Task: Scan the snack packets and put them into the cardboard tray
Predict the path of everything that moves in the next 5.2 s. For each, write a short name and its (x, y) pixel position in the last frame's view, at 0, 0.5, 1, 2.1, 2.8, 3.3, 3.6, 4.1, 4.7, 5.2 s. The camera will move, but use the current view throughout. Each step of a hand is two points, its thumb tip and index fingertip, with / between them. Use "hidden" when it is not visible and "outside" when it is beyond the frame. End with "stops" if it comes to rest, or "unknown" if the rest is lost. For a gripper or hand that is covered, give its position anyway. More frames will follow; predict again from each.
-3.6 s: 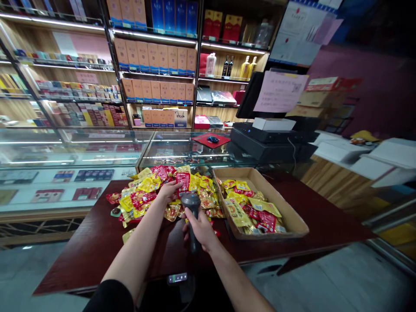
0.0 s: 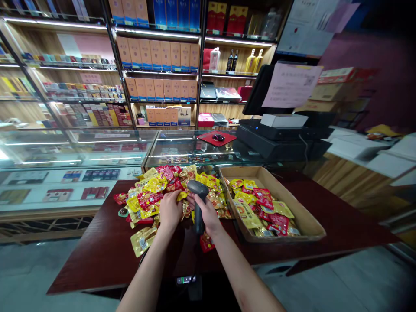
handheld barcode scanner: (199, 200) (208, 203) (212, 200) (210, 207) (203, 223) (200, 227) (199, 226) (213, 205) (273, 188) (260, 187)
yellow snack packet: (183, 197) (188, 194) (194, 199) (192, 194) (192, 188) (192, 190) (192, 190) (193, 194) (253, 177) (263, 196)
left hand: (180, 200)/(182, 191) (186, 197)/(179, 195) (198, 207)/(197, 207) (195, 197)/(194, 199) (197, 194)/(193, 196) (196, 197)/(191, 200) (195, 197)/(192, 198) (197, 200)/(194, 200) (258, 181)/(251, 178) (240, 181)/(234, 175)
right hand: (195, 195)/(193, 192) (199, 200)/(202, 200) (204, 197)/(206, 195) (197, 207)/(205, 197) (198, 214)/(197, 218) (193, 216)/(195, 221) (192, 216)/(194, 222) (206, 200)/(207, 196) (272, 178)/(264, 180) (257, 178)/(250, 179)

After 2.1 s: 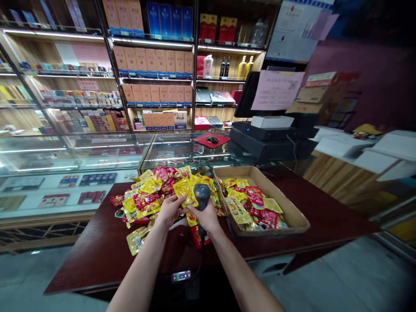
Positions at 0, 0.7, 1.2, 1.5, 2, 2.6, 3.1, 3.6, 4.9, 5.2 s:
handheld barcode scanner: (202, 204) (194, 218) (191, 222) (191, 221) (204, 201) (259, 184) (247, 183) (191, 205) (204, 204) (206, 203)
yellow snack packet: (185, 192) (185, 187) (185, 189) (185, 189) (186, 193) (241, 175) (251, 192) (262, 211) stops
gold foil snack packet: hidden hidden hidden hidden hidden hidden hidden (177, 208) (188, 193) (190, 190)
left hand: (188, 195)/(187, 197) (190, 193)/(186, 195) (190, 196)/(185, 198) (188, 196)/(186, 197) (190, 198)/(187, 198) (246, 178)/(240, 175) (229, 178)/(224, 173) (174, 208)/(175, 198) (183, 187)/(184, 191) (192, 197)/(188, 193)
right hand: (190, 205)/(197, 195) (189, 209)/(189, 214) (185, 212)/(187, 217) (184, 212)/(186, 218) (198, 197)/(199, 194) (257, 174)/(252, 176) (243, 175)/(238, 176) (186, 199)/(185, 199) (194, 202)/(199, 199) (195, 201)/(200, 198)

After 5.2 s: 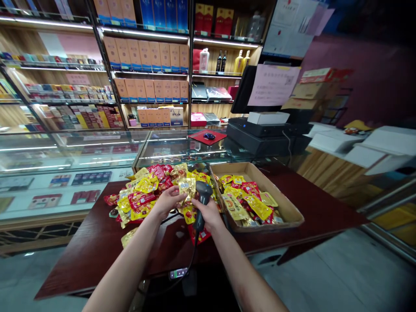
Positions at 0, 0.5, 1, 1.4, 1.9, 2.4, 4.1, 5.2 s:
handheld barcode scanner: (203, 200) (208, 195) (203, 200) (195, 209) (194, 209) (206, 195) hidden (195, 200)
left hand: (189, 195)/(184, 190) (185, 207)/(188, 192) (183, 186)/(180, 184) (190, 181)/(181, 183) (188, 181)/(179, 182) (191, 183)/(185, 186) (172, 206)/(178, 196) (178, 198)/(176, 201)
right hand: (192, 199)/(196, 195) (197, 193)/(202, 189) (192, 199)/(198, 194) (188, 201)/(189, 204) (188, 201)/(189, 205) (196, 194)/(201, 190) unknown

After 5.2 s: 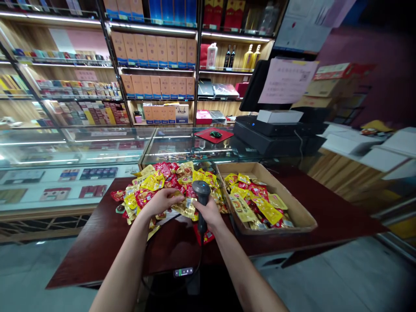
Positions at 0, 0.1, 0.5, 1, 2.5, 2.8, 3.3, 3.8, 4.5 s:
handheld barcode scanner: (202, 199) (202, 200) (207, 198) (207, 204) (197, 213) (199, 212) (236, 183) (279, 173) (208, 200)
gold foil snack packet: (187, 207) (186, 207) (192, 195) hidden (185, 186) (186, 186) (216, 175) (248, 181) (248, 181)
left hand: (184, 197)/(182, 200) (186, 197)/(185, 194) (193, 189)/(192, 189) unknown
right hand: (193, 201)/(196, 196) (193, 201)/(197, 197) (198, 198)/(203, 193) (198, 199)/(201, 197) (190, 207)/(192, 209) (193, 204)/(194, 204) (232, 170)/(227, 175) (277, 161)/(270, 167) (203, 193)/(202, 191)

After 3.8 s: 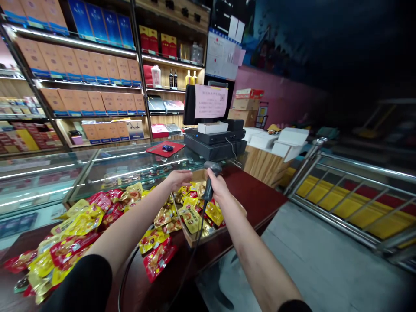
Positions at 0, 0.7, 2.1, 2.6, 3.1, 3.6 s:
handheld barcode scanner: (211, 178) (151, 224) (144, 228) (147, 223) (151, 223) (137, 246)
yellow snack packet: (153, 238) (153, 238) (131, 226) (133, 228) (136, 222) (136, 216)
left hand: (195, 174)/(192, 172) (135, 237)/(137, 227) (117, 223)/(117, 226) (128, 223)/(128, 223) (130, 220)/(132, 222) (135, 217)/(134, 217)
right hand: (207, 168)/(205, 173) (143, 218)/(145, 216) (135, 226)/(139, 220) (141, 215)/(142, 219) (144, 214)/(145, 218) (128, 240)/(134, 241)

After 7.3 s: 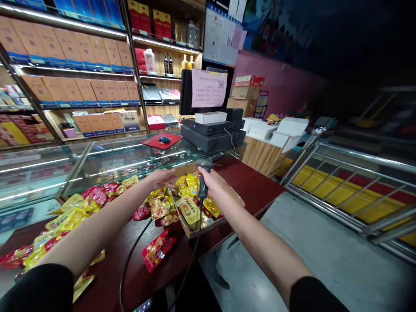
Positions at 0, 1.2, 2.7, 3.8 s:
handheld barcode scanner: hidden (144, 222) (130, 242) (143, 214)
red snack packet: (159, 250) (126, 240) (122, 210) (126, 217)
left hand: (179, 170)/(177, 173) (118, 234)/(121, 240) (126, 215)/(121, 215) (125, 217)/(125, 216)

